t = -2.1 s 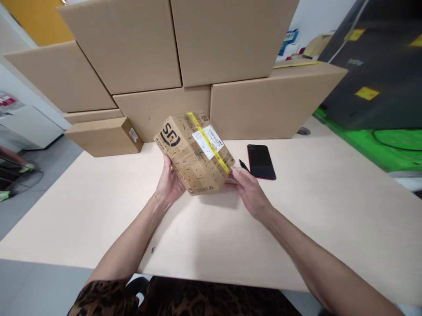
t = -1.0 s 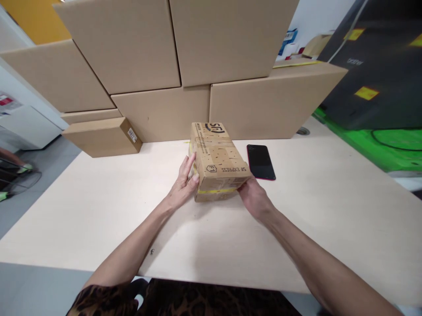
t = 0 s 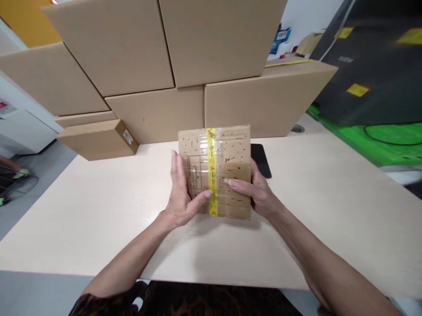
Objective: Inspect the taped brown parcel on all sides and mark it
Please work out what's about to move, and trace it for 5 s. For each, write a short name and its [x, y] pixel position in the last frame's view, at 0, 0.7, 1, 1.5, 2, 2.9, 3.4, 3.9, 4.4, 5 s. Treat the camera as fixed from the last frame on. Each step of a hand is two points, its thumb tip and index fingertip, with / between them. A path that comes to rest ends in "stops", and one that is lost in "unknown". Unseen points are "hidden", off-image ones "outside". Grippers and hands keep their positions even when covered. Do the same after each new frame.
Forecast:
brown parcel with yellow tape: [216, 171] [200, 196] [212, 201] [225, 197] [240, 179] [204, 171] [214, 168] [211, 180] [214, 171] [216, 173]
left hand: [211, 196]/[181, 155] [163, 163]/[163, 144] [177, 174]/[167, 146] [198, 185]/[199, 160] [201, 184]/[196, 161] [167, 171]/[158, 143] [174, 176]/[168, 143] [179, 177]/[169, 151] [205, 197]/[207, 168] [182, 165]/[185, 150]
right hand: [227, 180]/[231, 154] [220, 197]/[214, 165] [230, 191]/[229, 160] [245, 179]/[248, 152] [272, 155]/[270, 150] [240, 186]/[239, 143] [230, 203]/[256, 142] [228, 211]/[247, 147] [224, 207]/[247, 146] [240, 163]/[237, 149]

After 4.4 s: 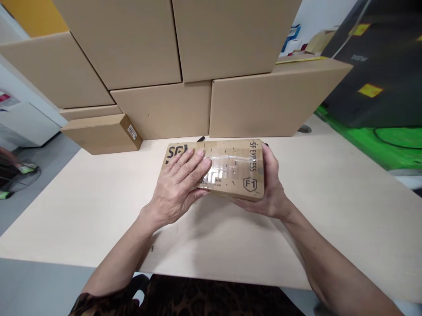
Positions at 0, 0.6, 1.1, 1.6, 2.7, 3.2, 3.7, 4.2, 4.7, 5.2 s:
brown parcel with yellow tape: [219, 169] [220, 170] [216, 174] [220, 172] [203, 155] stops
black marker pen: hidden hidden hidden hidden [258, 173] [287, 152] [278, 164] [236, 174] [238, 169] [244, 214]
left hand: [210, 194]/[213, 165] [187, 161]/[189, 147] [186, 162]/[191, 152] [187, 165]/[192, 153] [181, 156]/[180, 158] [184, 155]/[183, 159] [187, 157]/[185, 160] [187, 157]/[185, 160] [187, 157]/[185, 160] [185, 154]/[185, 161]
right hand: [228, 205]/[254, 144] [246, 161]/[242, 148] [253, 159]/[243, 147] [268, 145]/[248, 147] [253, 168]/[247, 163] [272, 148]/[286, 145] [272, 151]/[285, 154] [235, 156]/[244, 163] [233, 153]/[243, 163] [262, 201]/[250, 205]

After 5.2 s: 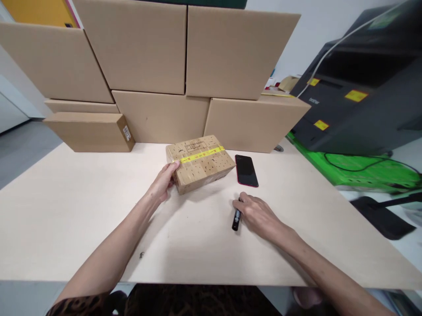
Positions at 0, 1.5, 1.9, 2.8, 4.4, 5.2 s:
black smartphone with red case: [246, 170] [245, 165] [219, 171] [217, 176] [245, 169] [244, 166]
left hand: [182, 160]/[179, 167] [170, 163]/[158, 148] [215, 194]/[217, 174] [219, 197]/[219, 178] [213, 195]/[211, 170] [213, 195]/[211, 172]
right hand: [247, 208]/[237, 212] [245, 160]/[252, 168] [230, 175]/[230, 162] [223, 186]/[224, 167] [249, 169]/[252, 168] [234, 175]/[250, 172]

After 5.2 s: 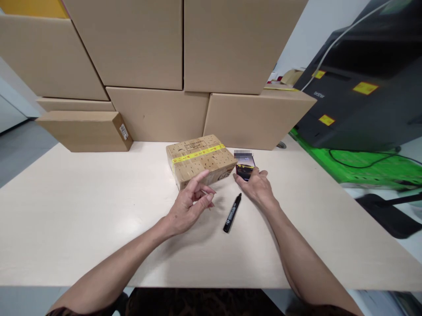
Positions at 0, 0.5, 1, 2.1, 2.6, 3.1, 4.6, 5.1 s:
brown parcel with yellow tape: [200, 161] [200, 161] [206, 166] [203, 165] [208, 177] [217, 176] [190, 178] [200, 186]
left hand: [213, 196]/[211, 172] [179, 168]/[167, 149] [175, 163]/[172, 149] [149, 153]/[158, 153] [162, 157]/[178, 161] [179, 171]/[175, 145] [239, 229]/[247, 192] [175, 175]/[171, 149]
right hand: [235, 174]/[251, 170] [238, 170]/[242, 161] [224, 180]/[229, 158] [212, 202]/[245, 163] [215, 201]/[241, 153] [221, 199]/[245, 154] unknown

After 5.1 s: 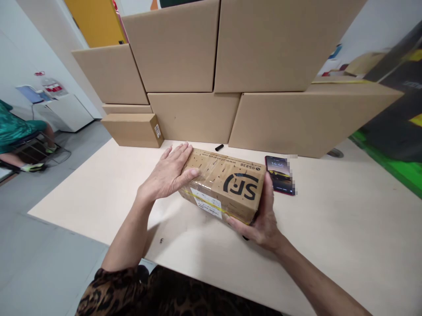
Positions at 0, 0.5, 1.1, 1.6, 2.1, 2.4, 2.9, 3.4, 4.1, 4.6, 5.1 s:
brown parcel with yellow tape: [221, 184] [211, 174] [217, 182] [212, 182] [228, 191] [227, 189] [228, 187] [233, 179] [222, 162] [226, 163] [238, 177]
left hand: [198, 171]/[196, 147] [278, 242]/[265, 176] [243, 206]/[241, 162] [185, 146]/[197, 140] [200, 164]/[207, 161] [227, 180]/[229, 153] [227, 223]/[240, 190] [199, 175]/[201, 162] [190, 162]/[193, 159] [199, 175]/[193, 157] [202, 189]/[198, 159]

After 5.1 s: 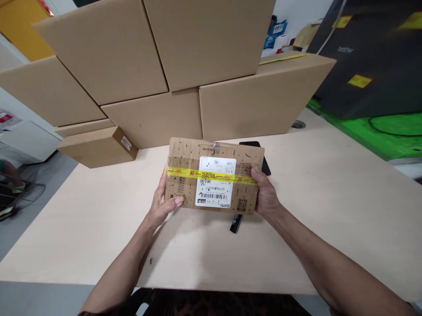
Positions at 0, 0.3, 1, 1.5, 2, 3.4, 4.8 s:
brown parcel with yellow tape: [213, 176] [207, 174] [211, 176] [205, 184] [196, 182] [209, 172] [199, 174]
left hand: [180, 198]/[173, 165] [173, 187]/[172, 165] [175, 192]/[173, 164] [171, 191]/[181, 174] [157, 175]/[167, 176] [169, 193]/[172, 182] [229, 221]/[219, 176]
right hand: [247, 165]/[232, 157] [239, 178]/[231, 151] [242, 170]/[231, 155] [232, 196]/[237, 146] [245, 192]/[238, 156] [233, 190]/[234, 168] [220, 194]/[232, 151]

